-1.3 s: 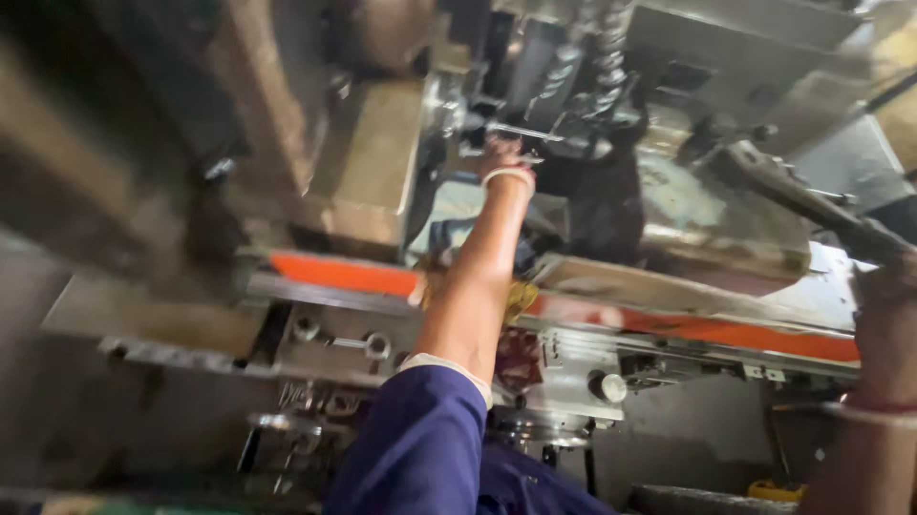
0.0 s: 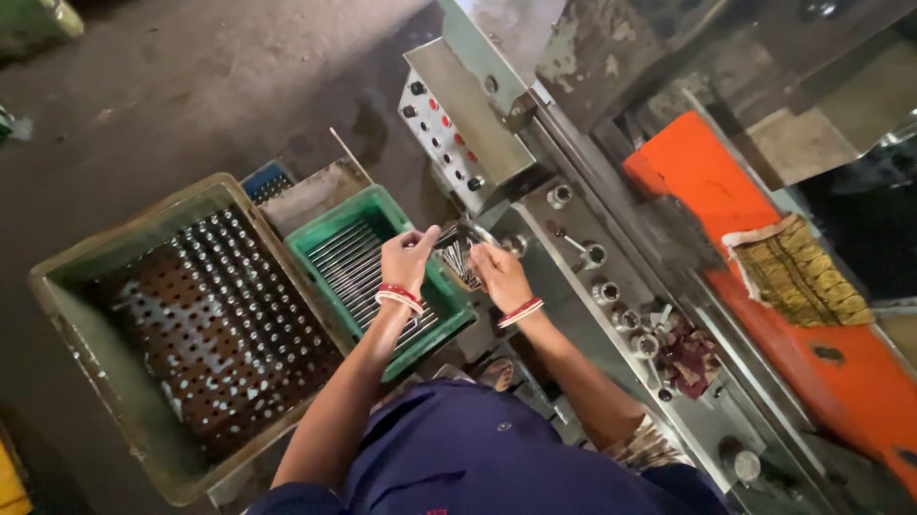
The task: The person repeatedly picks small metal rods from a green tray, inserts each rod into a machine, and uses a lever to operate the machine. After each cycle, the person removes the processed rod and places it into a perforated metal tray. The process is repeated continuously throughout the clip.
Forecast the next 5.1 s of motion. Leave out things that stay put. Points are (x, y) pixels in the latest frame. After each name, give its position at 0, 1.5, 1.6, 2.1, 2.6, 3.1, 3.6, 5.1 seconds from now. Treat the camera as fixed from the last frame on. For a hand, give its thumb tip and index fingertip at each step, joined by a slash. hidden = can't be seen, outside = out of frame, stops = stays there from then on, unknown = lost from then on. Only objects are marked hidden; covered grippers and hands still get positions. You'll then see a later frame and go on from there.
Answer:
small steel rod: (447, 237) (254, 282) (250, 312) (264, 340) (276, 365) hidden hidden hidden
small steel rod: hidden (375, 299) (377, 306) (378, 312) (378, 317) (319, 333) (378, 331) hidden
left hand: (437, 224)/(434, 245) (238, 263)/(253, 282) (247, 293)/(257, 309) (278, 372)/(267, 381) (278, 358)/(270, 372) (287, 313)/(303, 335) (366, 290)/(378, 292) (425, 310)/(418, 336)
right hand: (469, 246)/(467, 262) (382, 304)/(382, 293) (376, 306)/(377, 296) (361, 312)/(363, 310) (365, 322)/(367, 312) (341, 350)/(349, 344) (392, 361)/(401, 358) (412, 375)/(429, 372)

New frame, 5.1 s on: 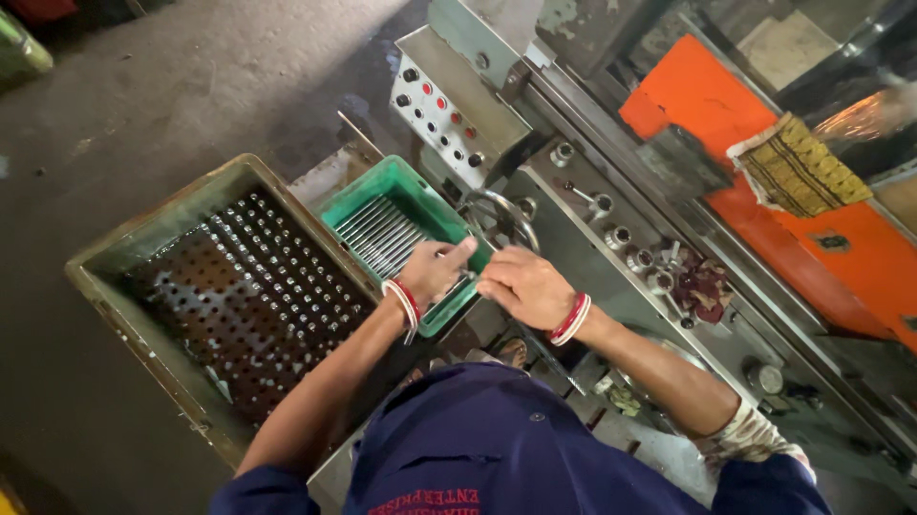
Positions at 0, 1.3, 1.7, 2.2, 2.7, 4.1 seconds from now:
small steel rod: hidden (408, 300) (417, 294) hidden hidden (900, 147)
left hand: (473, 242)/(466, 270) (393, 241)/(394, 251) (419, 236)/(418, 239) (662, 83)/(663, 90) outside outside
right hand: (477, 292)/(491, 287) (573, 323)/(590, 337) (597, 371)/(612, 379) outside outside outside

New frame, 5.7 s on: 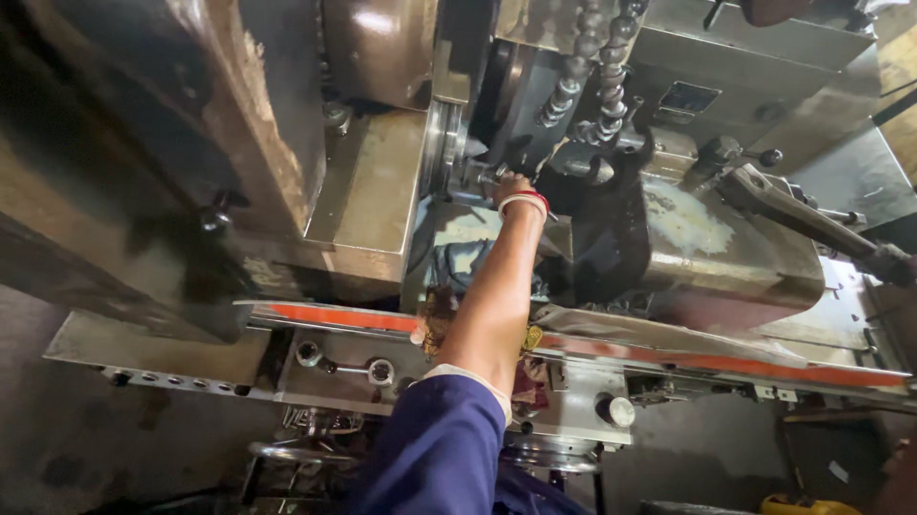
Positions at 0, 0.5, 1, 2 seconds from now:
small steel rod: (536, 205) (527, 166) (530, 164) (529, 158)
small steel rod: (494, 179) (503, 174) (504, 174) (513, 172)
left hand: (507, 151)/(518, 153) (490, 142)/(493, 142) (492, 137)/(497, 138) (484, 135)/(503, 128)
right hand: (894, 256)/(874, 287) (897, 252)/(867, 282) (913, 252)/(871, 280) (898, 286)/(908, 330)

